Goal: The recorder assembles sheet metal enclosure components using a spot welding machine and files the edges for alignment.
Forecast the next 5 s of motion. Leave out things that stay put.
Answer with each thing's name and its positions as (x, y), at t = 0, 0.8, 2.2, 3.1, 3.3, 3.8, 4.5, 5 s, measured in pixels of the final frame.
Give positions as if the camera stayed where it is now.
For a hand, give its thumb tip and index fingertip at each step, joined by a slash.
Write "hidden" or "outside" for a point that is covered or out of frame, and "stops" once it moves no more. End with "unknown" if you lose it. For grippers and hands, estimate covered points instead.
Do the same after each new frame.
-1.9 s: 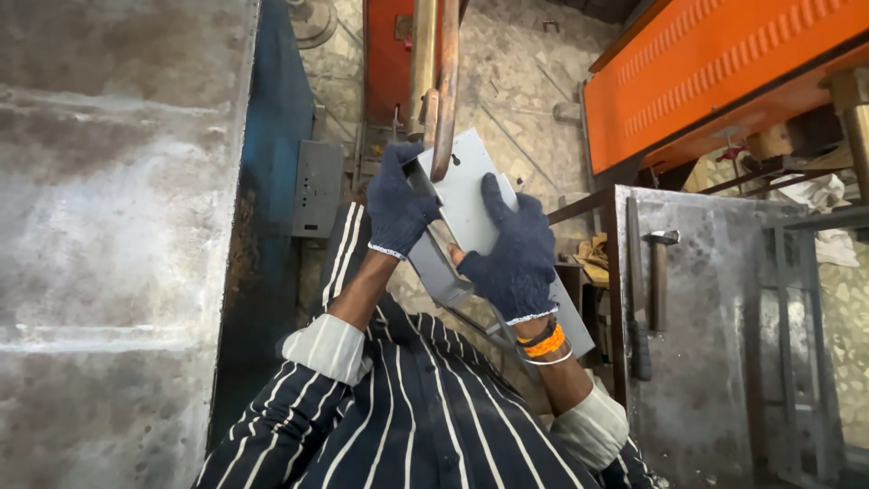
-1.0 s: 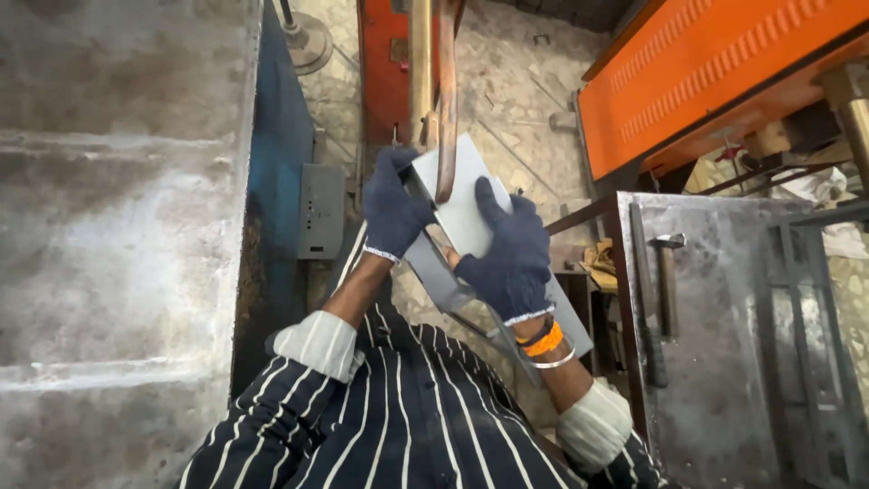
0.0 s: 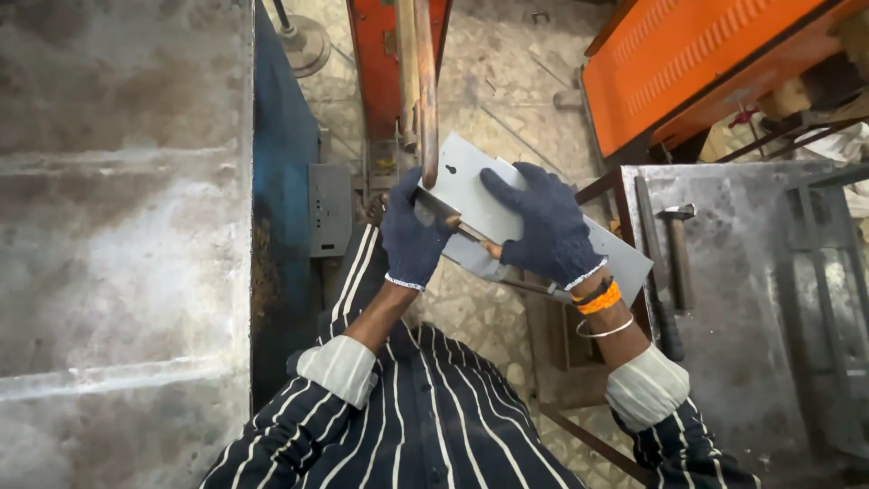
grey sheet metal enclosure frame: (523, 231) (527, 228) (510, 304) (520, 315) (497, 311) (422, 272) (437, 332) (379, 360)
small flat metal strip: hidden hidden hidden hidden hidden hidden (326, 232) (392, 241)
left hand: (460, 218)/(417, 173) (465, 215)/(420, 169) (444, 247)/(445, 201) (410, 218)/(418, 229) (432, 237)/(433, 244) (536, 319)/(546, 304) (317, 255)/(317, 259) (386, 255)/(396, 283)
right hand: (488, 245)/(487, 171) (489, 241)/(492, 168) (466, 277)/(529, 201) (642, 383)/(768, 281) (665, 356)/(746, 287) (499, 324)/(503, 323) (504, 342)/(513, 323) (478, 320)/(479, 288)

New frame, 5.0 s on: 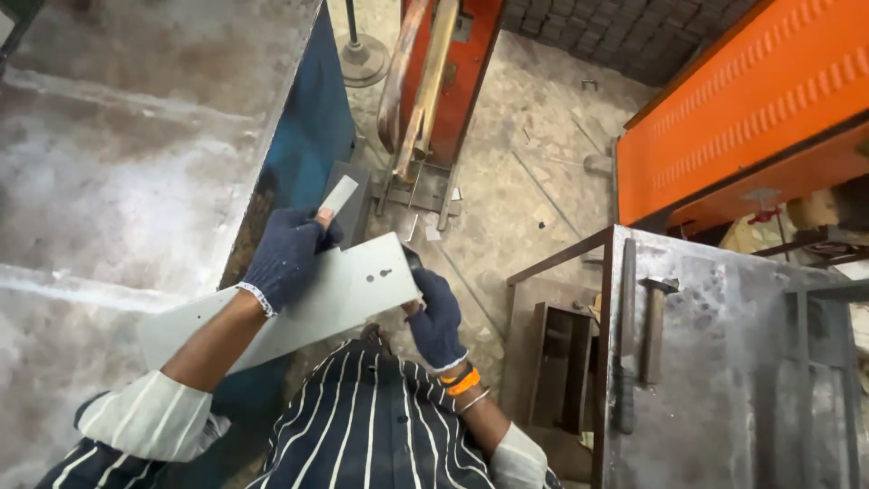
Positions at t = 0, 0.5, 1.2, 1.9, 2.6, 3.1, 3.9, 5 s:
grey sheet metal enclosure frame: (299, 306) (312, 231) (324, 222) (328, 215) (336, 219) (338, 214) (338, 222) (333, 239)
small flat metal strip: (338, 198) (340, 119) (337, 118) hidden hidden hidden hidden hidden
left hand: (328, 208)/(334, 239) (330, 136)/(338, 169) (328, 137)/(337, 164) (344, 184)/(344, 135) (357, 164)/(357, 135) (361, 160)/(360, 137) (363, 166)/(364, 149) (355, 185)/(354, 166)
right hand: (406, 299)/(418, 273) (369, 219)/(426, 154) (376, 204)/(414, 143) (429, 224)/(425, 212) (425, 165)/(423, 146) (394, 178)/(416, 135) (388, 189)/(426, 153) (414, 188)/(409, 174)

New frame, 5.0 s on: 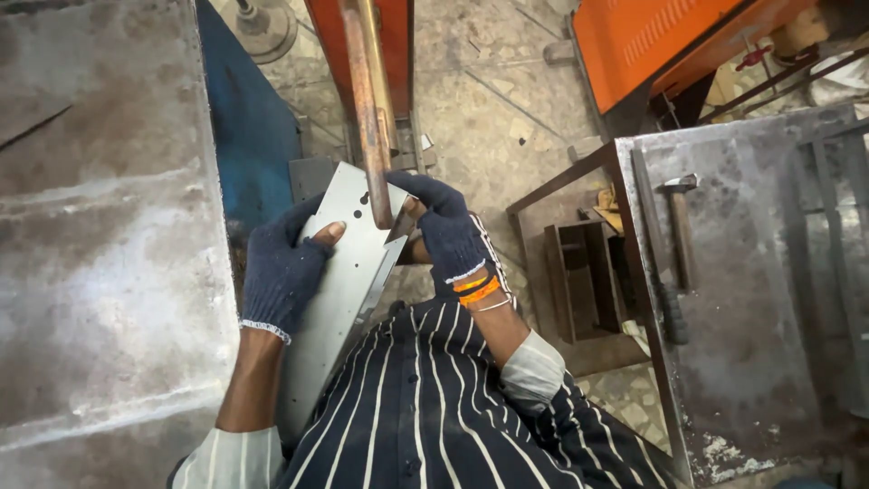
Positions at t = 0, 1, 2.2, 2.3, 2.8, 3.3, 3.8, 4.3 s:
grey sheet metal enclosure frame: (339, 292) (329, 301) (311, 278) (312, 280) (296, 279) (316, 302) (340, 377) (460, 447)
small flat metal strip: hidden hidden hidden hidden hidden (439, 227) (482, 241) (550, 348)
left hand: (339, 226)/(327, 200) (341, 230)/(330, 200) (351, 190)/(339, 174) (348, 192)/(338, 175) (342, 193)/(330, 183) (339, 201)/(338, 194) (376, 266)/(368, 267) (530, 360)/(521, 350)
right hand: (403, 200)/(390, 183) (375, 249)/(405, 184) (417, 231)/(428, 175) (419, 237)/(427, 177) (423, 261)/(418, 200) (425, 235)/(430, 203) (505, 258)/(507, 250) (599, 374)/(596, 357)

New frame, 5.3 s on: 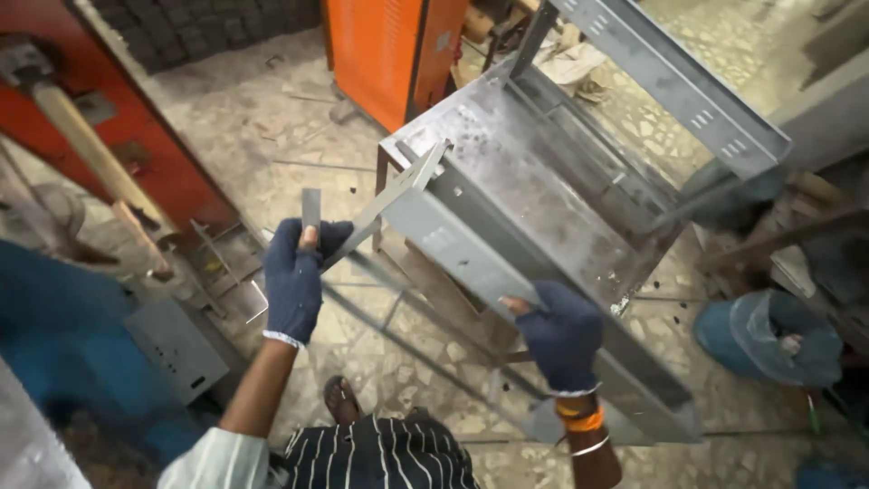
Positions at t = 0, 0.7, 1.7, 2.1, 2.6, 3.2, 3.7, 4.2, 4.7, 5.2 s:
grey sheet metal enclosure frame: (509, 306) (659, 95) (662, 86) (488, 117) stops
small flat metal strip: (311, 212) (468, 158) (472, 166) (418, 184) (287, 244) (2, 302) outside outside outside outside
long flat file with dark handle: (441, 196) (441, 196) (441, 196) (441, 196) (393, 188) (202, 231) (91, 298) (91, 303) (64, 312) (53, 319)
left hand: (312, 226)/(327, 234) (465, 169)/(470, 180) (468, 173)/(474, 183) (416, 192)/(418, 187) (291, 250)/(306, 255) (23, 272)/(55, 287) outside outside outside outside
right hand: (505, 297)/(527, 295) (586, 97)/(604, 95) (591, 90)/(615, 78) (489, 209)/(496, 194) (437, 228)/(429, 205) (313, 208)/(274, 181) (192, 237)/(166, 216) (186, 239)/(163, 218) (174, 256)/(157, 235) (144, 275)/(132, 253)

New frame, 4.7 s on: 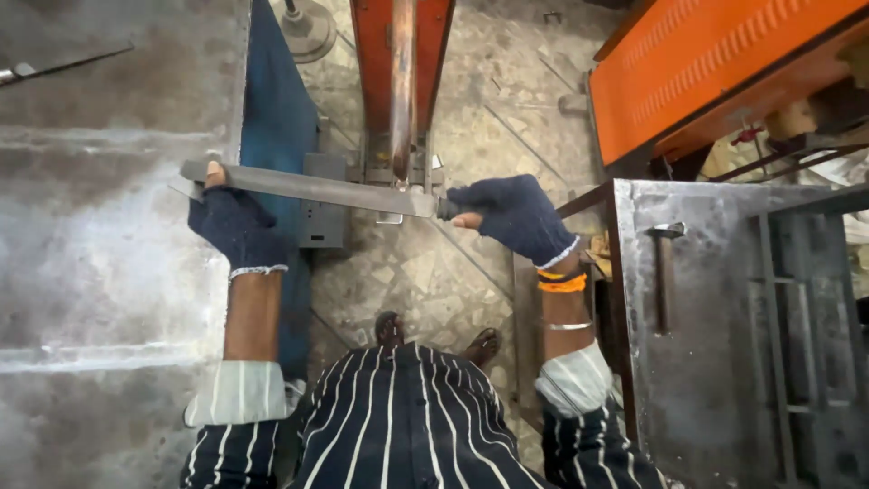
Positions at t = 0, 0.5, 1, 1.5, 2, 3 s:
small flat metal strip: (185, 187) (184, 186) (195, 176) (199, 157) (195, 179) (412, 229)
long flat file with dark handle: (337, 192) (323, 193) (341, 194) (356, 170) (363, 187) (622, 237)
left hand: (222, 173)/(237, 196) (208, 164)/(238, 188) (225, 155)/(238, 193) (231, 146)/(241, 174) (205, 164)/(229, 195) (430, 235)/(441, 237)
right hand: (462, 227)/(460, 199) (433, 228)/(434, 201) (461, 220)/(459, 199) (499, 183)/(495, 155) (486, 185)/(486, 156) (601, 280)/(610, 275)

